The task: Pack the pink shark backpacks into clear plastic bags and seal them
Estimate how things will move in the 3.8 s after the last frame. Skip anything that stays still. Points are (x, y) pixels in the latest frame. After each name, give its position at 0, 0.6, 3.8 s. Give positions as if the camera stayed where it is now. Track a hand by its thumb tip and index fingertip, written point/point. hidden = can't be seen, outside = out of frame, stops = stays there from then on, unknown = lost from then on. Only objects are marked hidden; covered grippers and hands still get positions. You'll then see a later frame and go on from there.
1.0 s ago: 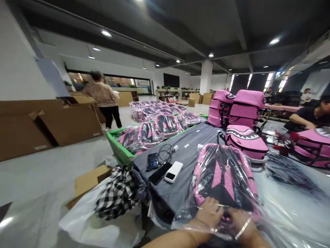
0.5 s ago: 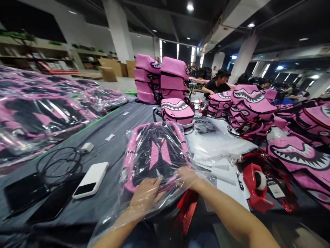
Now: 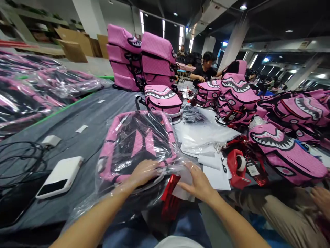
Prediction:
clear plastic bag: (137, 158) (137, 162) (145, 155)
left hand: (161, 170)/(158, 168) (173, 185)/(173, 181) (157, 171)/(166, 160)
right hand: (178, 183)/(180, 164) (195, 184)/(188, 176) (192, 190)/(192, 191)

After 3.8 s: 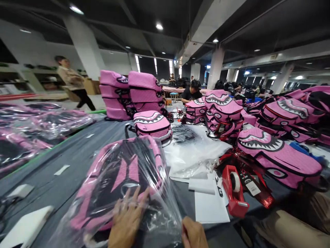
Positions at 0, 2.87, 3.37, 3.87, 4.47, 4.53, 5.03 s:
pink shark backpack: (121, 183) (125, 191) stops
clear plastic bag: (121, 193) (120, 225) (119, 215) (116, 215) (116, 218) (115, 220) (118, 213)
right hand: (183, 229)/(182, 230) (194, 207)/(196, 204) (195, 210)/(199, 214) (189, 193)/(190, 196) (190, 192)/(189, 196) (190, 192)/(189, 196) (192, 194)/(192, 197)

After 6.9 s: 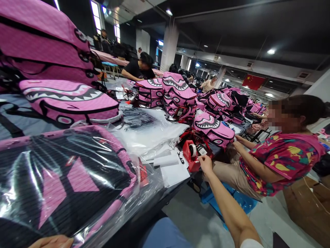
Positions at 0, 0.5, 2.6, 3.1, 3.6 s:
clear plastic bag: hidden (54, 211) hidden hidden (43, 216)
right hand: (199, 157)/(201, 160) (167, 176)/(171, 181) (199, 155)/(199, 162) (202, 162)/(202, 167) (92, 224)/(114, 214)

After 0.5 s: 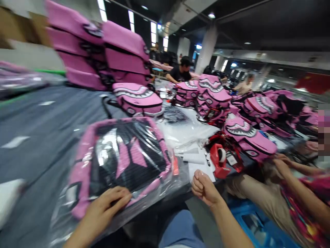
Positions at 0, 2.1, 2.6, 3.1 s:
right hand: (196, 172)/(198, 178) (226, 161)/(225, 169) (229, 169)/(228, 175) (146, 191)/(156, 189)

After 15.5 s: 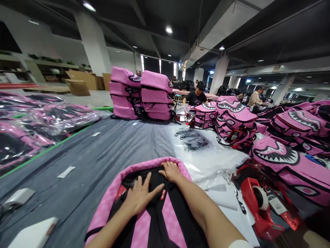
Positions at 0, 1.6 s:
pink shark backpack: (147, 210) (149, 184)
right hand: (159, 172)/(161, 166) (131, 216)/(133, 205)

